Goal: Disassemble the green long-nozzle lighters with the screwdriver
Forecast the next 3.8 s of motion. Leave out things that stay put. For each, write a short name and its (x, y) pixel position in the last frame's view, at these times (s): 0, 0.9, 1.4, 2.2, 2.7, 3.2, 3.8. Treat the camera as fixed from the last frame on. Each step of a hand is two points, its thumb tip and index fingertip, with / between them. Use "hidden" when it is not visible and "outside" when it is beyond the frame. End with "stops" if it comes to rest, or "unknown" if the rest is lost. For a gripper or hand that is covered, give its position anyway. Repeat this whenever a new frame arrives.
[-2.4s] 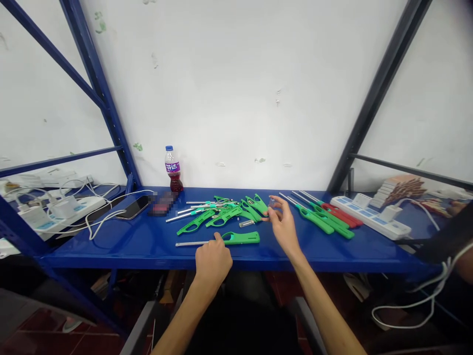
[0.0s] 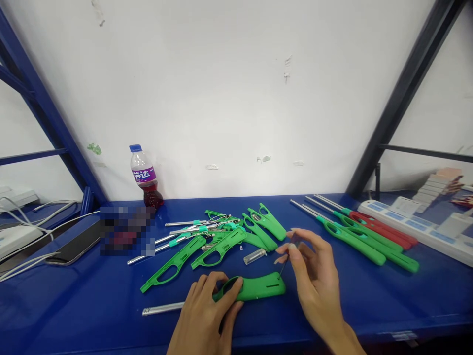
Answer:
right hand: (291, 251)/(293, 233) (288, 254)/(294, 244) (296, 253)/(297, 242) (293, 255)/(290, 233) (287, 255)/(287, 233) (288, 255)/(291, 240) (294, 254)/(293, 232)

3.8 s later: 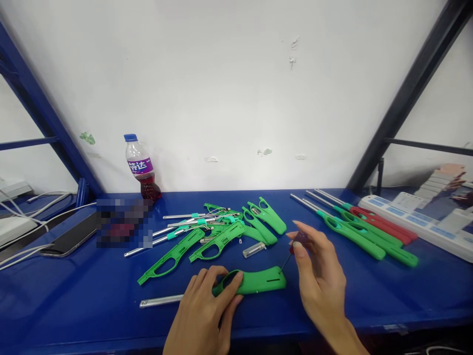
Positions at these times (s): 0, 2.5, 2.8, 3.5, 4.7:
right hand: (295, 248)/(295, 226) (289, 250)/(301, 229) (290, 249)/(309, 241) (288, 249)/(306, 236) (286, 254)/(297, 233)

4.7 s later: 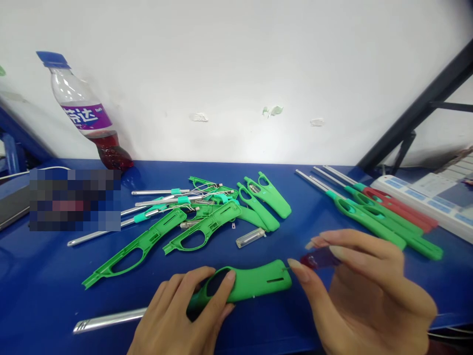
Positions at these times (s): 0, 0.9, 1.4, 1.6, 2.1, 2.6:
small purple-handled screwdriver: (315, 259) (315, 254) (314, 244) (315, 245) (313, 246) (311, 251)
right hand: (302, 259)/(359, 250) (297, 258)/(342, 242) (300, 258)/(335, 226) (301, 260)/(331, 229) (300, 258)/(338, 232) (292, 262)/(329, 235)

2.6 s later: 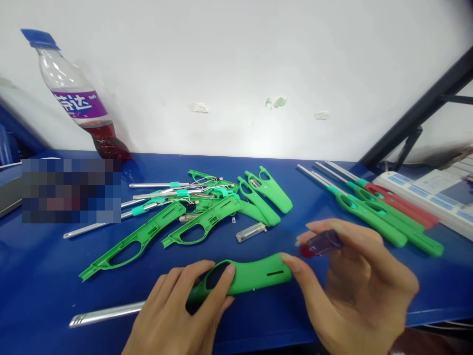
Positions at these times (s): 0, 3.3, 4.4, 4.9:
green long-nozzle lighter: (214, 280) hidden hidden (232, 288)
small purple-handled screwdriver: (315, 247) (287, 239) hidden hidden
right hand: (293, 257)/(337, 230) (267, 238)/(259, 238) unknown

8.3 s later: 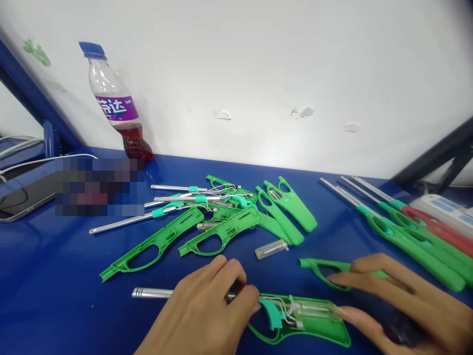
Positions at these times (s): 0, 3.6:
small purple-handled screwdriver: (399, 325) (356, 336)
clear lighter fuel tank: (315, 311) (293, 286)
teal lighter trigger: (272, 314) (239, 269)
left hand: (243, 300)/(250, 307) (231, 286)/(252, 283)
right hand: (336, 299)/(334, 280) (311, 300)/(297, 277)

